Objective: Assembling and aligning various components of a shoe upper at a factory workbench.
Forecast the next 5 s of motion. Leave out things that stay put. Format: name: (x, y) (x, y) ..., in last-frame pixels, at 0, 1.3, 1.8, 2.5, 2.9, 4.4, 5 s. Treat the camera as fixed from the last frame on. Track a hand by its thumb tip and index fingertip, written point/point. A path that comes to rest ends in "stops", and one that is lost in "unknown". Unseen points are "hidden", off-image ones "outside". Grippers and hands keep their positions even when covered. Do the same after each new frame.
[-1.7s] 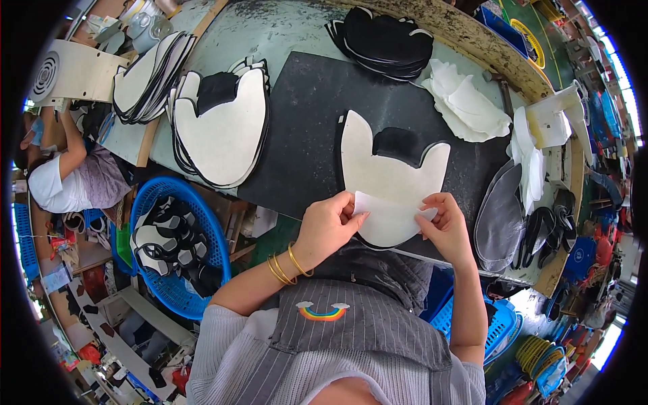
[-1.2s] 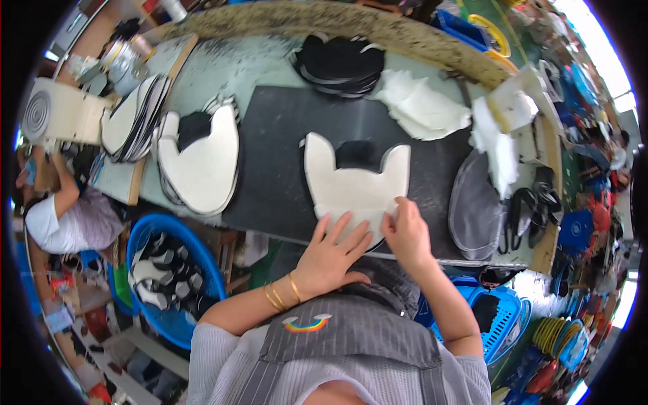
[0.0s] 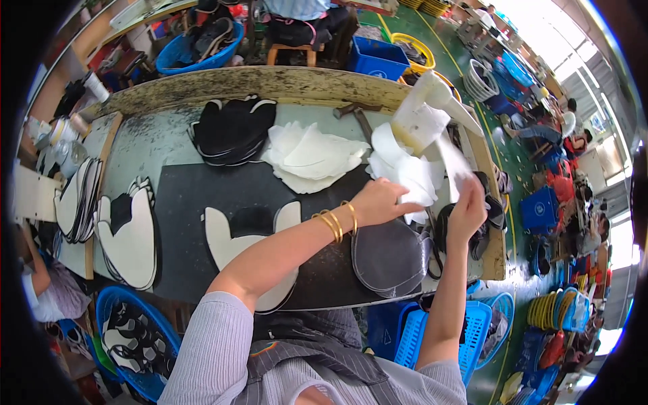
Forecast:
white half-moon toe reinforcement: (455, 165) (293, 273) (256, 276) stops
black fabric shoe lining: (388, 253) (388, 253) (388, 253) (357, 239) (276, 246) (274, 287) (273, 307)
left hand: (414, 209)/(401, 200) (297, 288)/(275, 247) (329, 311)/(328, 289) (341, 270)/(345, 265) (280, 275)/(294, 268) (288, 284)/(283, 277) (243, 293)/(270, 293)
right hand: (467, 183)/(465, 178) (286, 302)/(291, 280) (344, 280)/(345, 285) (357, 266)/(361, 262) (296, 278)/(286, 273) (398, 326)/(408, 318) (318, 279)/(287, 271)

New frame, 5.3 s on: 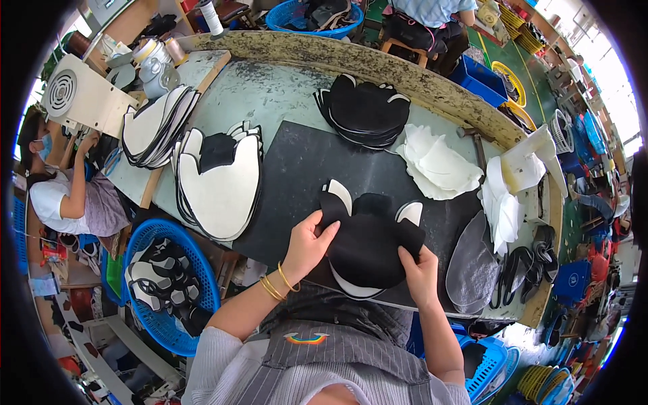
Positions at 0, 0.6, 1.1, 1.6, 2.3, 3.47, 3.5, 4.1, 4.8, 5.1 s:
black fabric shoe lining: (369, 249) (369, 249) (368, 240) (383, 251) (413, 244) stops
cream U-shaped shoe upper: (220, 197) (220, 197) (220, 197) (220, 197) (220, 197) (352, 237) stops
translucent adhesive sheet: hidden hidden hidden hidden hidden hidden hidden (471, 151) (414, 233) (407, 247)
left hand: (338, 227)/(337, 220) (340, 225)/(333, 205) (366, 283)/(373, 264) (359, 277)/(363, 251) (320, 230)/(317, 207) (361, 278)/(364, 265) (366, 285)/(369, 274) (432, 171)/(428, 154) (403, 242)/(409, 230) (391, 244)/(397, 237)
right hand: (402, 249)/(399, 240) (397, 252)/(399, 243) (411, 231)/(414, 232) (427, 222)/(432, 209) (347, 261)/(348, 223) (426, 185)/(426, 181) (447, 181)/(447, 178) (479, 150)/(475, 148) (420, 252)/(426, 241) (407, 263)/(411, 255)

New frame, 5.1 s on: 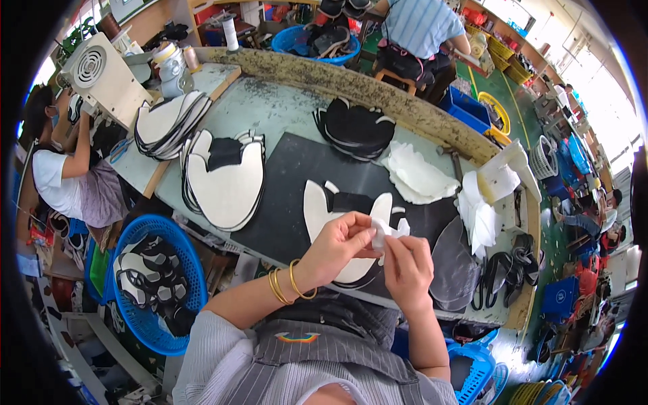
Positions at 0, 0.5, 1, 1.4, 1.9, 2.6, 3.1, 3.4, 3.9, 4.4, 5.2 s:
translucent adhesive sheet: (386, 233) (373, 223) (372, 225) (388, 245) (368, 288) (360, 305) (369, 290) (331, 277) (344, 289) (342, 295) (345, 286)
left hand: (372, 230)/(377, 226) (367, 242)/(376, 234) (373, 250)/(380, 239) (395, 261)/(396, 246) (356, 281)/(343, 284) (367, 294)/(368, 284) (363, 281)/(360, 279) (337, 264)/(336, 262) (354, 290)/(360, 272) (353, 301)/(357, 287) (354, 282)/(357, 273)
right hand: (387, 248)/(390, 238) (380, 248)/(382, 232) (382, 254)/(386, 238) (397, 257)/(401, 250) (418, 279)/(419, 280) (373, 288)/(367, 278) (384, 298)/(381, 289) (413, 294)/(409, 294) (364, 294)/(366, 288) (370, 305)/(380, 291) (373, 292)/(374, 282)

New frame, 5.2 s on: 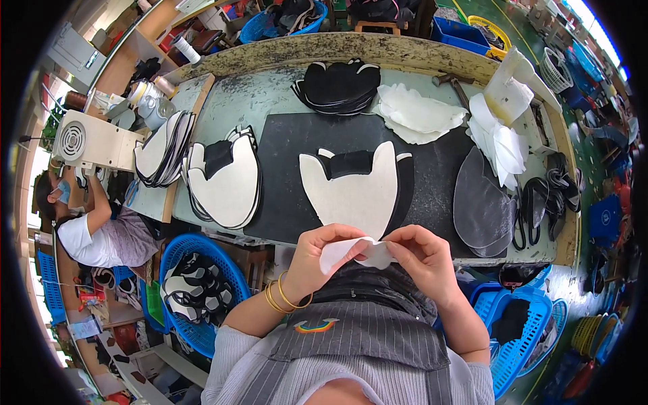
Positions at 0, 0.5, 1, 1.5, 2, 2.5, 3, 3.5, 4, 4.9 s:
translucent adhesive sheet: (353, 253) (367, 249) (361, 221) (359, 229) (357, 224) hidden hidden hidden hidden hidden
white half-moon toe reinforcement: hidden hidden hidden hidden hidden (533, 128) (566, 119) (368, 228) (373, 233) (351, 229)
left hand: (362, 248)/(365, 236) (366, 235)/(375, 236) (336, 220)/(337, 217) (330, 230)/(316, 208) (383, 265)/(383, 223) (475, 197)/(473, 181) (506, 174)/(498, 142) (337, 216)/(334, 201) (341, 227)/(338, 199) (452, 233)/(450, 227)
right hand: (387, 254)/(386, 242) (398, 233)/(391, 227) (385, 212)/(389, 204) (382, 227)/(388, 219) (469, 196)/(473, 196) (542, 137)/(544, 132) (576, 136)/(576, 131) (385, 221)/(383, 209) (385, 228)/(387, 208) (463, 225)/(466, 222)

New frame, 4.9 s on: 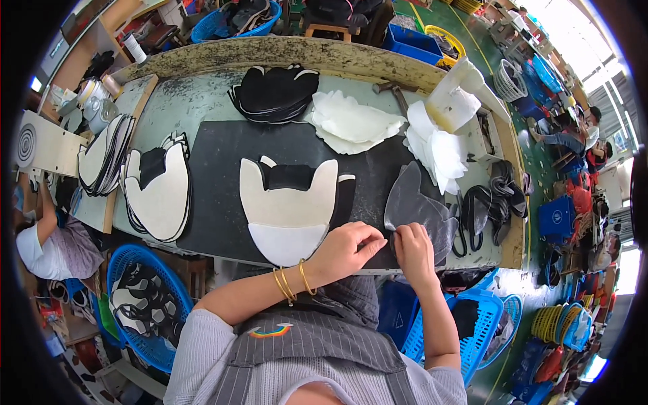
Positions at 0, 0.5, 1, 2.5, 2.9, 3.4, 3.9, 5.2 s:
black fabric shoe lining: (410, 206) (376, 199) (304, 206) (318, 283) (308, 277) (320, 269) (298, 250) (292, 211)
clear plastic backing film: hidden hidden hidden (363, 282) (397, 317) hidden hidden hidden
left hand: (382, 246)/(381, 239) (371, 225)/(377, 219) (319, 223)/(327, 215) (301, 255)/(307, 264) (299, 240)/(298, 245) (265, 293)/(258, 285) (260, 230)/(272, 226) (289, 259)/(288, 230)
right hand: (397, 235)/(401, 232) (388, 219)/(395, 206) (341, 239)/(328, 212) (390, 271)/(388, 274) (416, 320)/(417, 324) (362, 248)/(324, 236) (351, 245)/(335, 236) (333, 207)/(337, 199)

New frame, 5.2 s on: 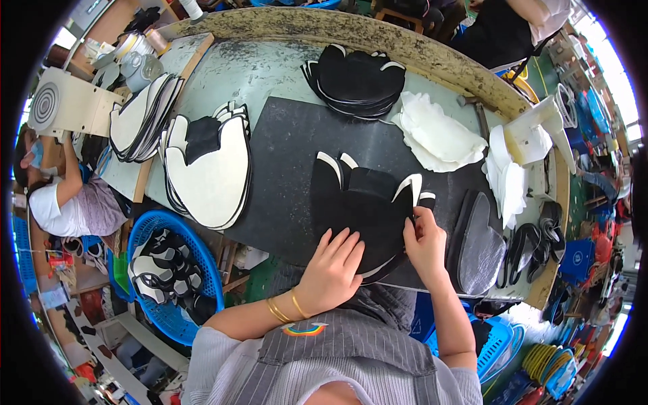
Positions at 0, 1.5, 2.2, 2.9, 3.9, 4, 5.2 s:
black fabric shoe lining: (364, 220) (366, 227) (374, 219) (387, 225) (360, 50) stops
cream U-shaped shoe upper: (208, 183) (208, 183) (208, 183) (208, 183) (216, 179) (222, 172) (362, 234)
left hand: (355, 270)/(361, 242) (342, 210)/(357, 196) (342, 225)/(331, 207) (355, 236)/(328, 192) (236, 216)/(229, 202) (215, 195)/(213, 195) (420, 160)/(422, 149)
right hand: (406, 223)/(411, 214) (346, 257)/(328, 227) (363, 261)/(366, 215) (443, 252)/(441, 242) (276, 173)/(279, 169) (251, 196)/(249, 184) (436, 152)/(436, 151)

